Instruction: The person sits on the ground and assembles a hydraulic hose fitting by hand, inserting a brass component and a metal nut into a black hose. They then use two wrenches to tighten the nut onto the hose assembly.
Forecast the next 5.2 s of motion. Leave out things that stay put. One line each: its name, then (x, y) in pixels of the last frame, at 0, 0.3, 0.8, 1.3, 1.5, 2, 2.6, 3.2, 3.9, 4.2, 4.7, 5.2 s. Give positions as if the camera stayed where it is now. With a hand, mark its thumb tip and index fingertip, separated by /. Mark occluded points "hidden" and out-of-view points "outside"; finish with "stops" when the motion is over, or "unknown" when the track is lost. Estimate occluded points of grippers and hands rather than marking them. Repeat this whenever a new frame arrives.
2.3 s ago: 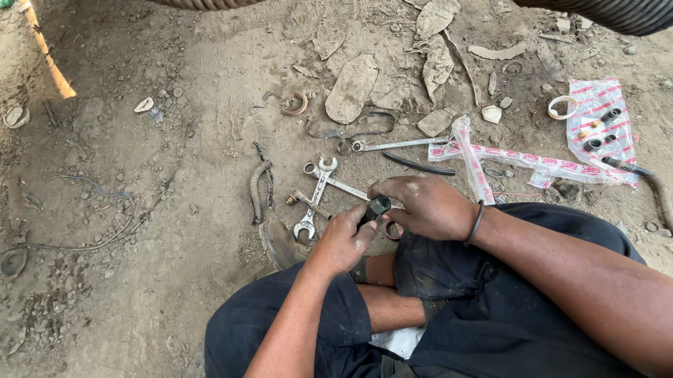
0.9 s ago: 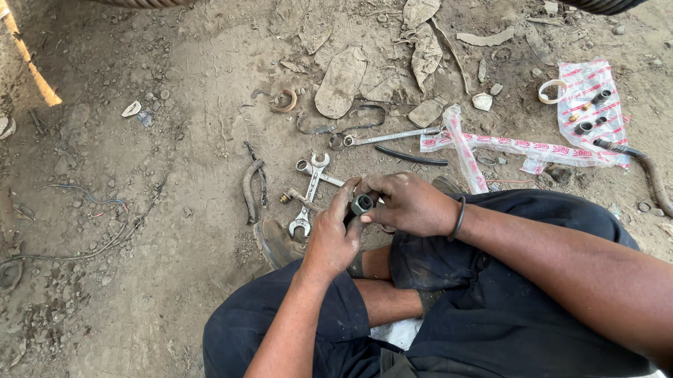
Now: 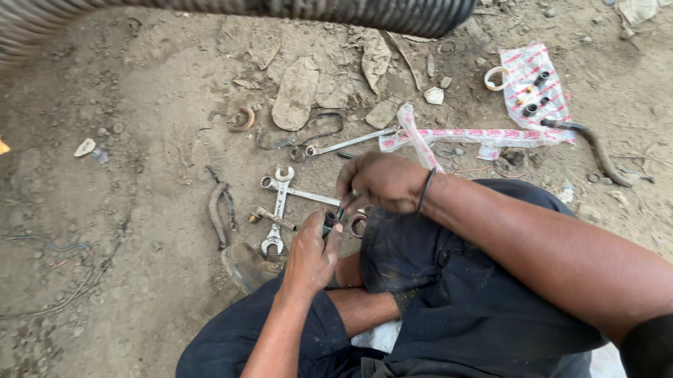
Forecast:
short black hose with brass end: (326, 228) (328, 225) (332, 221) (326, 220) (324, 218) (331, 213) (334, 215) (323, 223) (321, 244) (320, 246) (301, 252) (317, 234)
small shiny ferrule ring: hidden (351, 204) (347, 196) (343, 192) (341, 194) (336, 201) (335, 206) (332, 205) (329, 212) (327, 220) (309, 231) (326, 214)
left hand: (339, 224)/(328, 210) (337, 223)/(331, 217) (345, 219)/(336, 209) (341, 215)/(329, 207) (337, 214)/(326, 203) (336, 216)/(331, 210) (340, 216)/(329, 211) (335, 216)/(327, 204) (326, 214)/(332, 216) (325, 220)/(333, 223) (304, 233)/(311, 228) (324, 214)/(329, 217)
right hand: (356, 193)/(343, 192) (347, 200)/(336, 204) (349, 192)/(341, 197) (346, 193)/(335, 194) (345, 193)/(338, 190) (341, 203)/(333, 196) (341, 212)/(334, 198) (334, 209)/(328, 198) (337, 217)/(326, 210) (352, 207)/(343, 190) (548, 97)/(547, 102) (532, 103)/(534, 101)

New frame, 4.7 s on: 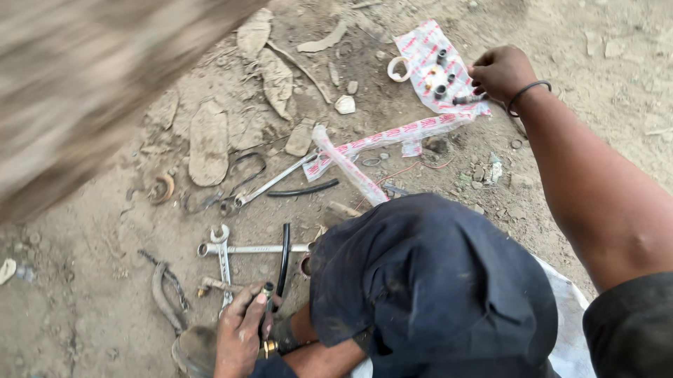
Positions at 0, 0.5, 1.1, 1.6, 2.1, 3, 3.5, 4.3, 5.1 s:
short black hose with brass end: (265, 318) (275, 293) (302, 256) (305, 258) (298, 274) (252, 311) (266, 300) (274, 295) (276, 297)
small shiny ferrule ring: (267, 291) (280, 265) (308, 233) (312, 233) (304, 250) (268, 291) (281, 282) (288, 277) (293, 281)
small brass insert sleeve: (428, 87) (428, 87) (428, 87) (436, 65) (393, 121) (244, 315) (258, 306) (259, 307) (260, 316)
left hand: (262, 297)/(269, 286) (277, 268)/(286, 267) (306, 235)/(310, 229) (308, 238)/(312, 231) (301, 255)/(307, 247) (266, 297)/(270, 291) (281, 292)/(280, 293) (286, 285)/(290, 280) (292, 288)/(299, 280)
right hand: (467, 68)/(468, 72) (458, 73)/(459, 70) (452, 78)/(451, 70) (429, 81)/(430, 72) (372, 106)/(364, 102) (278, 285)/(272, 281) (293, 272)/(290, 271) (299, 267)/(294, 265) (305, 270)/(307, 263)

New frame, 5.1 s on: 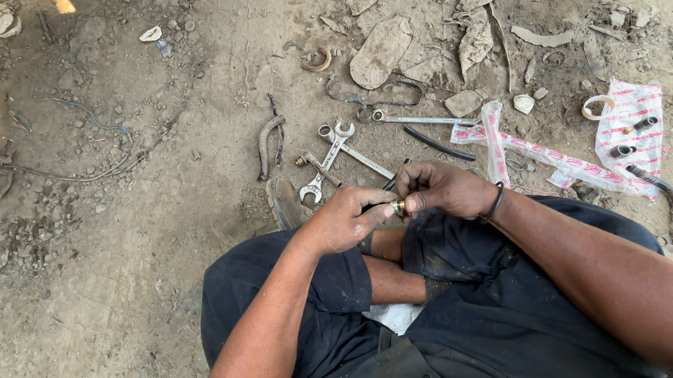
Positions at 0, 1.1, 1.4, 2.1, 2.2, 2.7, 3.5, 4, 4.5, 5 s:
short black hose with brass end: (370, 208) (379, 212) (378, 213) (357, 245) (365, 250) (364, 251) (352, 238) (348, 236) (345, 234) (371, 208)
small shiny ferrule ring: (395, 206) (403, 208) (403, 207) (376, 243) (381, 248) (378, 248) (371, 234) (370, 231) (366, 230) (392, 210)
small brass insert sleeve: (402, 205) (410, 207) (402, 219) (384, 245) (390, 249) (388, 250) (381, 232) (374, 231) (383, 221) (394, 210)
left hand: (394, 211)/(397, 210) (404, 213)/(408, 214) (405, 210)/(414, 212) (377, 251)/(378, 250) (380, 255)/(381, 250) (378, 257)/(371, 257) (368, 239)/(373, 232) (365, 236)/(364, 243) (364, 237)/(369, 230) (387, 216)/(385, 204)
right hand: (407, 206)/(404, 202) (415, 206)/(414, 206) (410, 206)/(409, 212) (391, 252)/(392, 238) (394, 255)/(399, 237) (389, 255)/(360, 225) (383, 230)/(358, 212) (377, 237)/(368, 221) (375, 234)/(365, 222) (569, 121)/(568, 118)

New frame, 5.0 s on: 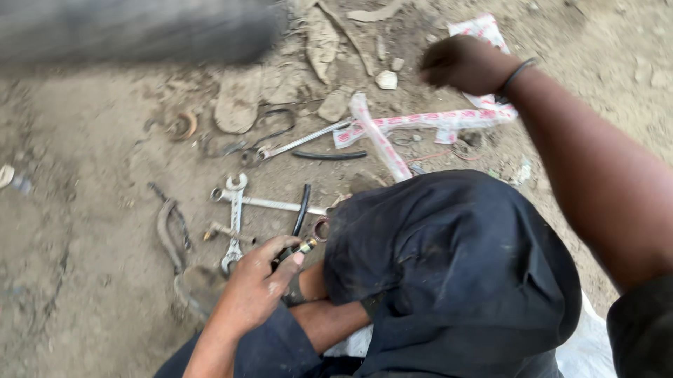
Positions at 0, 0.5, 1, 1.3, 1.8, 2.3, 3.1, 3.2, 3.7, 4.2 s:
short black hose with brass end: (282, 257) (286, 246) (290, 245) (294, 255) (272, 265) (289, 254) (293, 261) stops
steel hex nut: hidden hidden hidden hidden (275, 261) (292, 249) (296, 255) stops
small shiny ferrule ring: (304, 248) (300, 228) (302, 228) (305, 232) (286, 251) (302, 242) (304, 248) stops
small brass insert sleeve: (311, 243) (307, 223) (309, 224) (312, 227) (294, 244) (308, 237) hidden hidden hidden hidden
steel threaded hex union: (494, 51) (494, 51) (452, 91) (416, 125) (324, 242) (328, 266) (319, 279) (320, 279) (319, 289) (319, 264)
left hand: (299, 258)/(297, 244) (297, 233)/(298, 227) (302, 231)/(302, 227) (304, 241)/(305, 230) (287, 259)/(285, 248) (304, 249)/(297, 241) (310, 257)/(301, 244) stops
right hand: (426, 81)/(427, 77) (509, 68)/(512, 72) unknown

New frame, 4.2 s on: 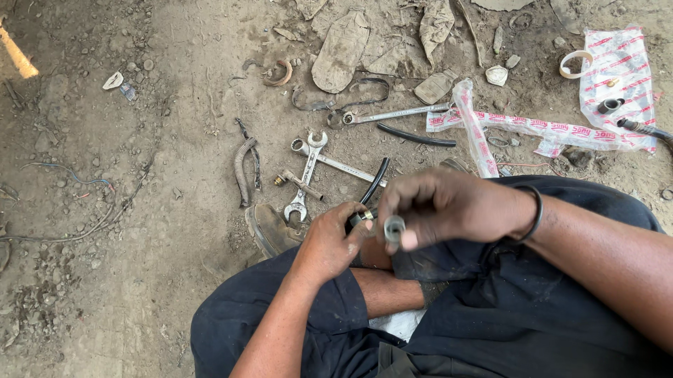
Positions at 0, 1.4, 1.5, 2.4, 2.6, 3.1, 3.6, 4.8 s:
short black hose with brass end: (350, 225) (335, 236) (337, 235) (341, 235) (341, 235) (344, 237) (351, 235) (349, 233)
steel hex nut: (355, 219) (347, 231) (351, 231) (355, 231) (356, 231) (359, 233) (365, 231) (363, 226)
small shiny ferrule ring: (367, 215) (359, 228) (361, 228) (365, 227) hidden hidden hidden hidden
steel threaded hex union: (394, 229) (374, 222) (377, 222) (375, 224) (375, 224) (378, 227) (378, 228) (377, 222)
left hand: (370, 225)/(362, 211) (343, 246)/(352, 222) (346, 246)/(354, 223) (353, 243)/(353, 227) (355, 244)/(357, 225) (355, 246)/(360, 224) (362, 244)/(366, 227) (364, 237)/(357, 220)
right hand: (403, 242)/(383, 231) (379, 219)/(367, 218) (380, 220)/(369, 219) (379, 219)/(374, 221) (379, 220)/(374, 221) (382, 221)/(377, 223) (380, 222)/(375, 223) (377, 217)/(371, 220)

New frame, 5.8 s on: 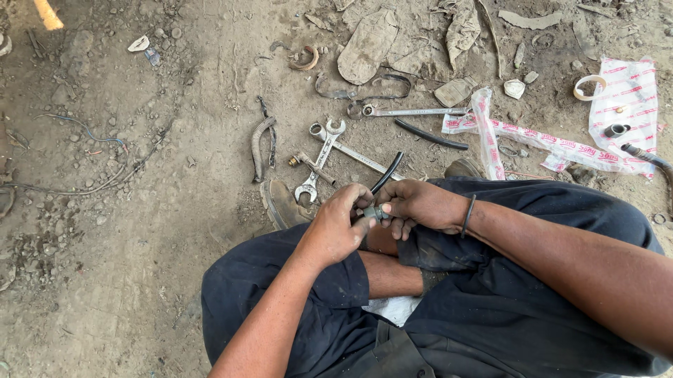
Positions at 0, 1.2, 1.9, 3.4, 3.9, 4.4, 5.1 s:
left hand: (373, 220)/(369, 196) (377, 223)/(369, 215) (379, 224)/(366, 203) unknown

